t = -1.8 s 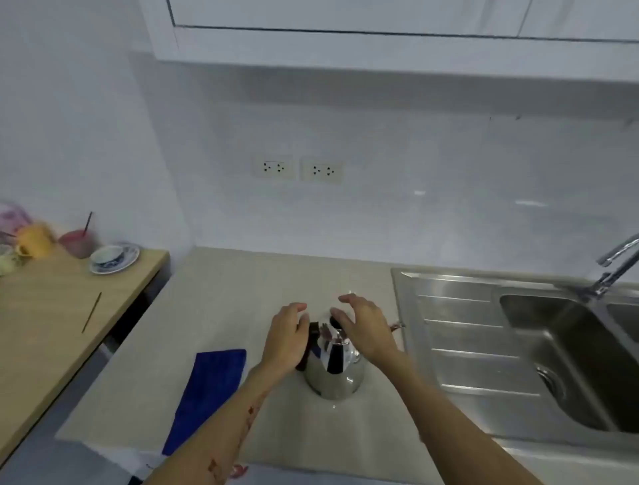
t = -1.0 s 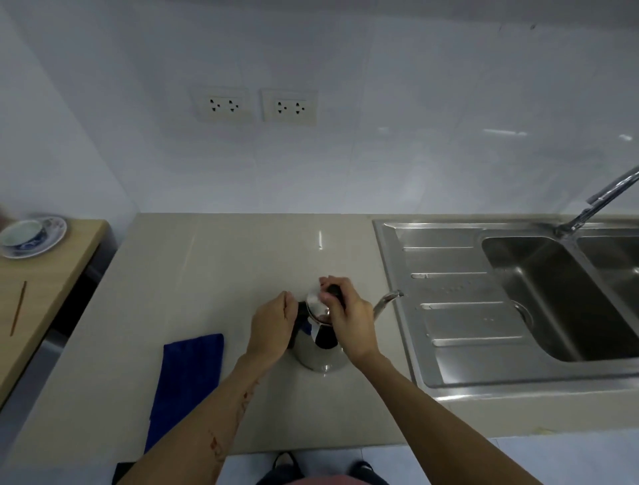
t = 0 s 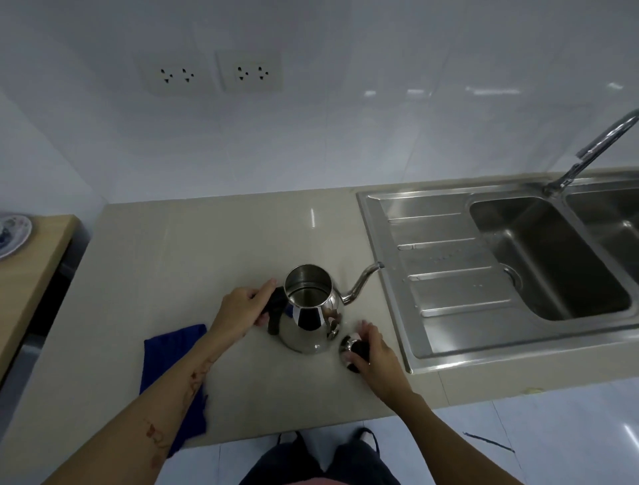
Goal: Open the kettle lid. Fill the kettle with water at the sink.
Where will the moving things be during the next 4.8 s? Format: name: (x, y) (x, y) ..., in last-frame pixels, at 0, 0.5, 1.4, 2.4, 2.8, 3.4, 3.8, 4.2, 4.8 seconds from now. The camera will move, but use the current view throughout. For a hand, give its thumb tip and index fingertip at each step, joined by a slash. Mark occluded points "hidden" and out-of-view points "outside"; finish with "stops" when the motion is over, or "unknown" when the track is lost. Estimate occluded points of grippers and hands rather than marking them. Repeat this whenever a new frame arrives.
stainless steel gooseneck kettle: (310, 317) (385, 268) (585, 191) (571, 184) (572, 186) (581, 187) stops
chrome faucet lever: (547, 190) (547, 190) (574, 176) (560, 175) (555, 175) (568, 169) stops
left hand: (274, 279)/(272, 314) (362, 222)/(351, 259) (564, 156)/(557, 185) (538, 156)/(542, 175) (543, 157)/(546, 176) (553, 155)/(556, 173) (550, 155)/(551, 179) stops
right hand: (346, 353)/(358, 330) (458, 280)/(458, 276) (604, 185)/(590, 163) (561, 180)/(551, 154) (570, 187)/(573, 153) (582, 182)/(582, 151) (587, 184)/(584, 155) (586, 184)/(579, 156) (581, 184)/(574, 157)

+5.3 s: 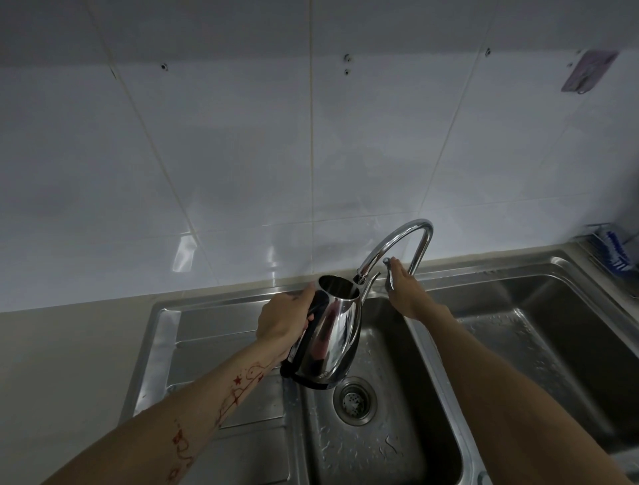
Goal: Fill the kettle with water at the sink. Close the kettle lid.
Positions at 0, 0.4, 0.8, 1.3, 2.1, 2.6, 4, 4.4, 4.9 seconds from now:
stainless steel gooseneck kettle: (326, 334) (322, 336) (322, 330) (318, 330) (321, 351) (223, 415) outside outside outside
chrome faucet lever: (388, 274) hidden hidden hidden (397, 285) (392, 287) stops
left hand: (313, 282)/(311, 318) (311, 284)/(309, 319) (311, 281)/(308, 312) (306, 281)/(305, 311) (307, 299)/(302, 337) (171, 376)/(173, 417) outside outside outside
right hand: (395, 292)/(390, 259) (393, 292)/(386, 260) (393, 288)/(386, 253) (392, 288)/(383, 256) (409, 317)/(400, 291) (249, 373)/(241, 350) outside outside outside

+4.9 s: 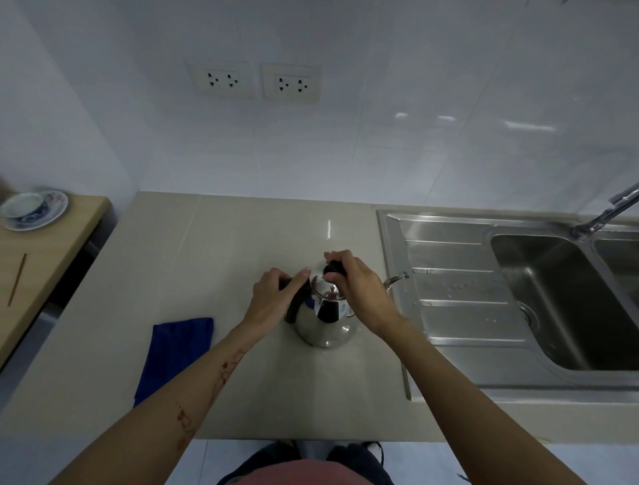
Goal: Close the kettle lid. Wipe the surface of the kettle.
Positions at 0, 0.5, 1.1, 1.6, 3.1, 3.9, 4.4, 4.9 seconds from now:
stainless steel gooseneck kettle: (326, 315) (324, 313) (324, 310) (321, 309) (315, 317) (296, 313) stops
steel kettle lid with black knob: (330, 279) (330, 278) (330, 279) (329, 279) (329, 282) (349, 278) (349, 278) hidden
blue cloth: (175, 354) (175, 354) (175, 354) (175, 354) (175, 354) (200, 364) (207, 354) (301, 256)
left hand: (306, 269)/(293, 288) (313, 273)/(293, 288) (315, 275)/(295, 285) (316, 274)/(295, 287) (299, 275)/(279, 279) (185, 407)/(181, 383) (151, 412)/(147, 390) (238, 314)/(240, 295)
right hand: (330, 272)/(329, 256) (327, 268)/(329, 258) (328, 270)/(329, 256) (330, 271)/(328, 258) (323, 271)/(333, 249) (184, 363)/(191, 329) (214, 392)/(199, 359) (308, 289)/(290, 245)

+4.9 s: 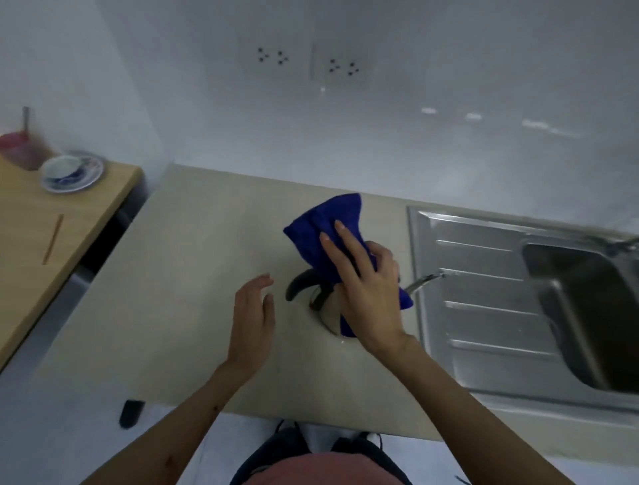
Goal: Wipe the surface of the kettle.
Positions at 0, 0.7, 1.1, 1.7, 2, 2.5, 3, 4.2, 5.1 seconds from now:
stainless steel gooseneck kettle: (330, 312) (351, 315) (373, 306) (379, 292) (391, 317) (384, 326) (394, 291) (427, 206) (400, 237)
steel kettle lid with black knob: hidden hidden (378, 237) (381, 211) (382, 258) (387, 232) (392, 204) (407, 135) (406, 135)
blue cloth: (334, 245) (364, 281) (383, 274) (418, 276) (425, 281) (433, 259) (414, 246) (416, 270) (429, 212)
left hand: (269, 297)/(272, 278) (321, 244)/(327, 284) (333, 234)/(337, 266) (336, 241)/(343, 262) (334, 252)/(339, 275) (327, 256)/(337, 281) (336, 223)/(343, 243) (346, 160)/(343, 174) (350, 160)/(337, 183)
right hand: (343, 280)/(333, 233) (360, 319)/(344, 278) (376, 302)/(374, 272) (402, 254)/(426, 216) (405, 215)/(401, 243) (370, 269)/(373, 257) (397, 277)/(396, 241) (392, 292)/(379, 288) (395, 219)/(454, 149)

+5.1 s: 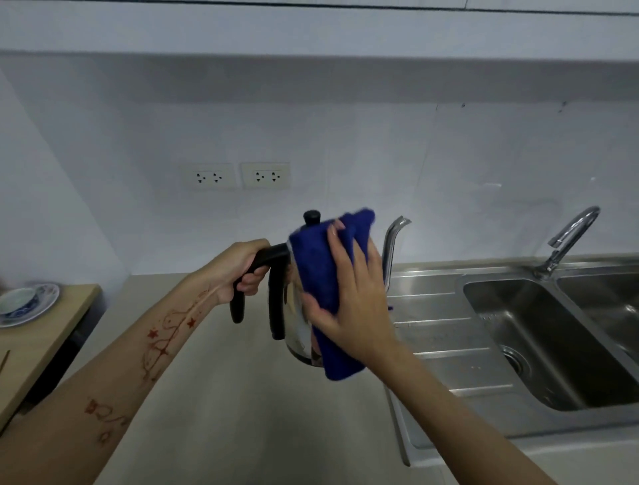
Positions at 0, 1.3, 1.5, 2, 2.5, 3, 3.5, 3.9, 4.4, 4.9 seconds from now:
stainless steel gooseneck kettle: (305, 305) (309, 300) (312, 302) (311, 292) (309, 324) (321, 326) stops
steel kettle lid with black knob: (312, 222) (293, 239) (298, 242) (291, 234) (303, 264) (317, 266) (316, 263) (323, 262) (315, 262) (318, 261)
blue cloth: (329, 280) (355, 307) (351, 330) (351, 342) (359, 328) (381, 237) (395, 256) (400, 249) (380, 291) (381, 277)
left hand: (270, 249)/(256, 271) (253, 269)/(250, 286) (256, 271)/(252, 289) (253, 265)/(249, 283) (257, 286)/(255, 307) (269, 283)/(269, 305) (269, 284)/(269, 305) (275, 283)/(276, 305) (267, 287)/(269, 306) (269, 283)/(269, 303)
right hand: (304, 291)/(334, 231) (351, 309)/(356, 281) (357, 316)/(360, 298) (368, 293)/(355, 298) (374, 279)/(358, 291) (377, 267)/(370, 245) (394, 292)/(373, 273) (389, 281)/(372, 268) (372, 315)/(370, 295) (384, 309)/(371, 287)

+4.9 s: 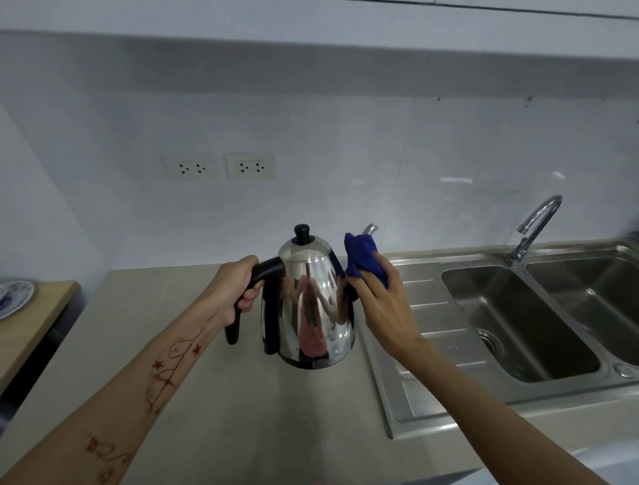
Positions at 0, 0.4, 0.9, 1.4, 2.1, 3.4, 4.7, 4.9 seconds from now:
stainless steel gooseneck kettle: (310, 306) (314, 312) (315, 318) (314, 311) (312, 311) (312, 315) (308, 313) (305, 324)
steel kettle lid with black knob: (304, 244) (307, 251) (305, 257) (303, 249) (303, 249) (299, 255) (303, 258) (309, 270)
blue cloth: (363, 260) (367, 272) (375, 296) (369, 293) (366, 287) (358, 279) (336, 278) (337, 296)
left hand: (257, 267)/(257, 284) (260, 272)/(264, 289) (261, 282)/(262, 299) (258, 271)/(256, 291) (257, 270)/(254, 289) (259, 280)/(255, 297) (266, 284)/(270, 301) (266, 287)/(268, 306)
right hand: (367, 290)/(354, 269) (364, 295)/(355, 284) (364, 311)/(374, 292) (364, 300)/(373, 267) (358, 300)/(379, 266) (354, 307)/(354, 270) (313, 263)/(332, 231) (318, 290)/(332, 267)

